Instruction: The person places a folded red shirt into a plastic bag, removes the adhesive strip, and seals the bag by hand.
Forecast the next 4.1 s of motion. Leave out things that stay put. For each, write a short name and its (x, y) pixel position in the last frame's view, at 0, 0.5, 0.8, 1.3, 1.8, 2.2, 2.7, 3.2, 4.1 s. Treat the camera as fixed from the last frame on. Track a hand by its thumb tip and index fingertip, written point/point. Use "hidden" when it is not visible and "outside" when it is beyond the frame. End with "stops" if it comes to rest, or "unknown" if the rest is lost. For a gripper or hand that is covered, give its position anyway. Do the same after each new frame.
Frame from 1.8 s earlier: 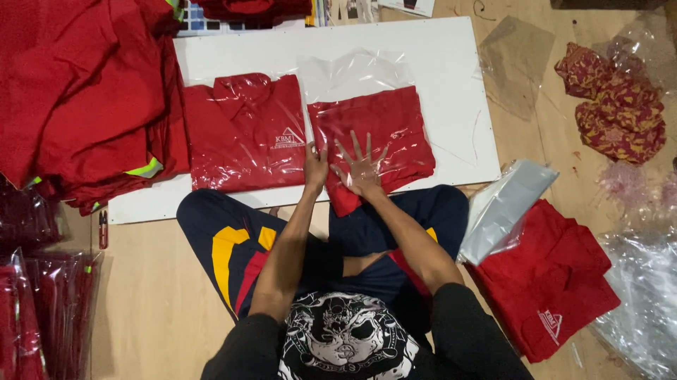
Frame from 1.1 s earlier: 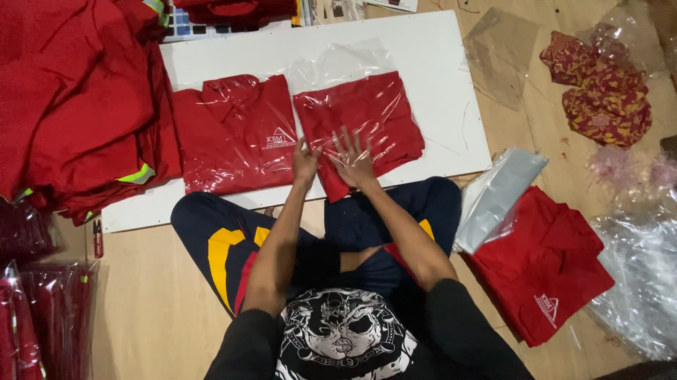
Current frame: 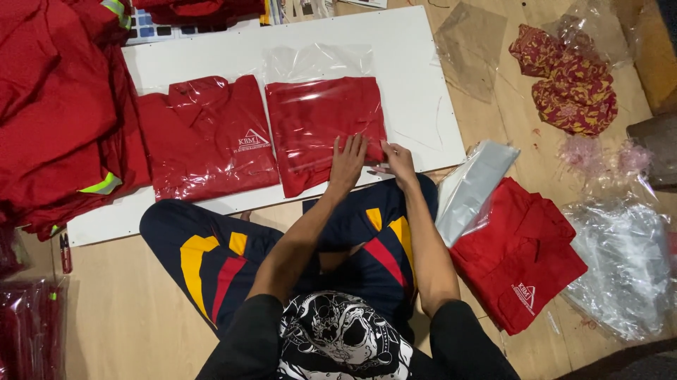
folded plain red shirt: (326, 131) (330, 128) (330, 130) (330, 124) (328, 120) (325, 114) (320, 112) (317, 118) (327, 115)
left hand: (357, 156)/(367, 137) (360, 162)/(355, 144) (289, 160)/(277, 150) (288, 144)/(270, 139) (290, 140)/(287, 143) (290, 148)/(292, 147) (296, 146)/(286, 147) (284, 146)/(263, 144) (258, 114)/(266, 103)
right hand: (381, 139)/(378, 147) (396, 134)/(391, 142) (353, 166)/(353, 171) (346, 144)/(340, 153) (330, 143)/(339, 143) (328, 130)/(340, 128) (320, 131)/(330, 127) (396, 135)/(396, 126) (381, 114)/(387, 99)

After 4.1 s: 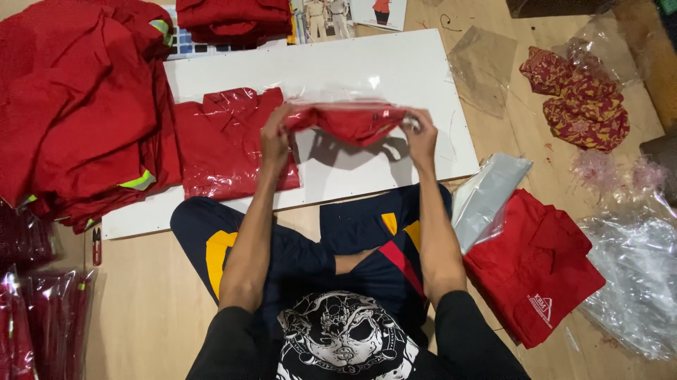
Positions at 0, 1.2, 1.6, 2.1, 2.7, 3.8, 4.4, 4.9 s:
folded plain red shirt: (347, 121) (343, 135) (341, 146) (346, 125) (347, 140) stops
clear plastic bag: (347, 112) (345, 141) (343, 159) (348, 140) (350, 153) (351, 158) (353, 158) (350, 153)
left hand: (285, 119)/(292, 109) (295, 180)/(299, 169) (330, 175)/(324, 151) (334, 156)/(335, 138) (335, 152)/(332, 148) (332, 132)/(320, 112) (332, 133)/(322, 112) (339, 141)/(329, 121)
right hand: (397, 122)/(403, 108) (422, 159)/(413, 150) (376, 163)/(390, 145) (373, 145)/(378, 128) (363, 141)/(373, 127) (347, 123)/(357, 106) (350, 118)/(372, 99) (358, 135)/(363, 117)

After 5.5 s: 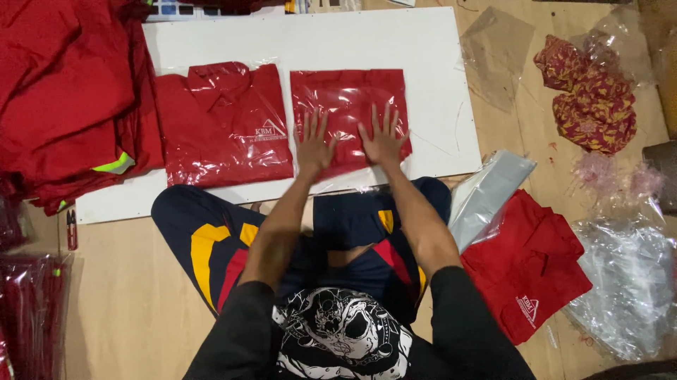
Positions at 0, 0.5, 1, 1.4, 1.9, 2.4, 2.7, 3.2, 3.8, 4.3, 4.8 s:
left hand: (339, 134)/(327, 112) (334, 173)/(344, 151) (344, 158)/(342, 158) (353, 205)/(355, 196) (346, 201)/(345, 181) (352, 187)/(336, 161) (344, 177)/(329, 156) (334, 188)/(321, 176) (323, 188)/(321, 173) (325, 190)/(327, 183) (327, 148)/(328, 135)
right hand: (358, 123)/(372, 105) (357, 171)/(367, 174) (346, 185)/(348, 166) (355, 170)/(356, 160) (348, 173)/(361, 156) (358, 175)/(359, 154) (348, 174)/(348, 150) (348, 166)/(376, 148) (342, 176)/(348, 158) (341, 183)/(353, 149) (344, 191)/(375, 153)

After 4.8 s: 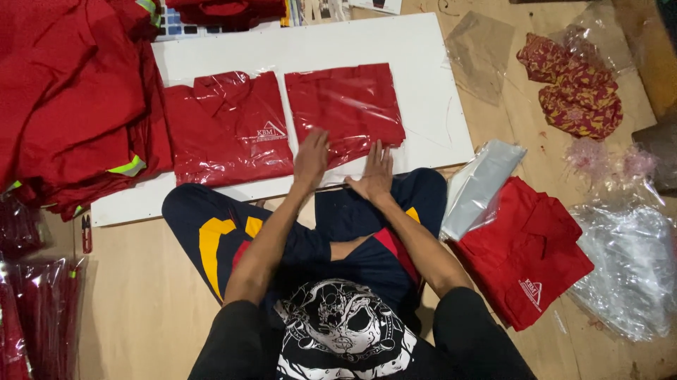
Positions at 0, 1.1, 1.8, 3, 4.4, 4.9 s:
left hand: (328, 141)/(328, 130) (334, 155)/(338, 139) (334, 158)/(337, 142) (335, 157)/(337, 141) (338, 160)/(330, 134) (317, 146)/(319, 137)
right hand: (345, 182)/(373, 145) (347, 182)/(372, 155) (354, 166)/(379, 145) (348, 163)/(369, 144) (383, 130)/(384, 113) (397, 130)/(403, 135)

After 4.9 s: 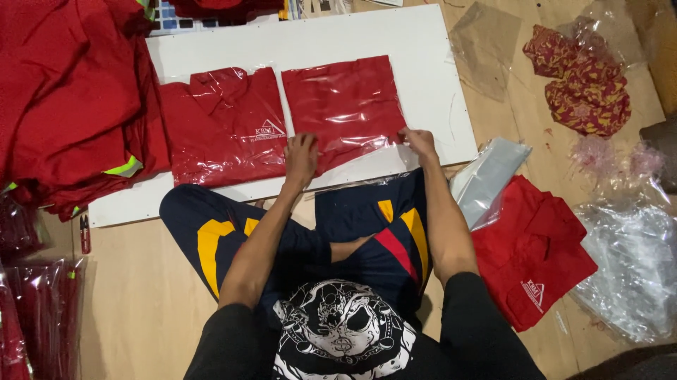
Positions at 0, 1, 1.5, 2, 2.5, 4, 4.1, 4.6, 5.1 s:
clear plastic bag: (345, 123) (348, 128) (348, 126) (345, 125) (345, 127) (333, 111) (333, 111) (338, 115) (344, 118)
left hand: (316, 147)/(318, 137) (357, 166)/(366, 153) (364, 141)/(365, 139) (327, 139)/(327, 136) (331, 159)/(323, 143) (336, 196)/(335, 199) (309, 170)/(313, 166) (293, 158)/(302, 138) (298, 186)/(310, 172)
right hand: (398, 129)/(404, 133) (416, 133)/(419, 139) (388, 174)/(382, 170) (365, 167)/(367, 156) (353, 192)/(367, 157) (335, 163)/(326, 143) (338, 168)/(330, 145) (371, 173)/(368, 152) (373, 162)/(376, 148)

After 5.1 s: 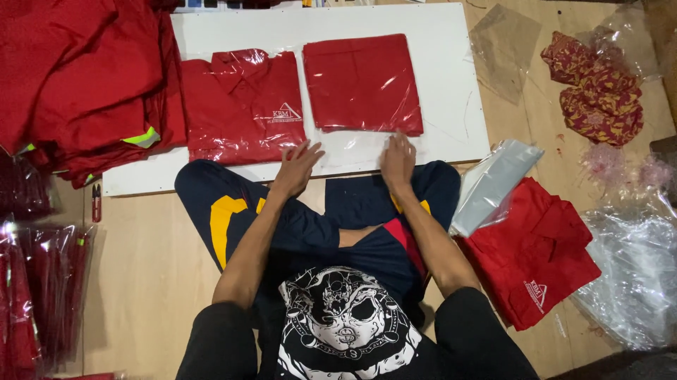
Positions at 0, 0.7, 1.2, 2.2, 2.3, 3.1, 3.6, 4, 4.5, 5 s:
left hand: (311, 167)/(324, 154) (310, 167)/(314, 167) (325, 183)/(325, 182) (306, 163)/(314, 146) (311, 158)/(318, 138) (313, 166)/(322, 155) (319, 165)/(319, 164) (316, 163)/(320, 159) (319, 163)/(313, 151) (318, 165)/(309, 150)
right hand: (386, 150)/(391, 136) (370, 152)/(376, 135) (386, 148)/(384, 129) (325, 183)/(323, 177) (326, 181)/(324, 172) (324, 179)/(322, 174) (318, 176)/(320, 175) stops

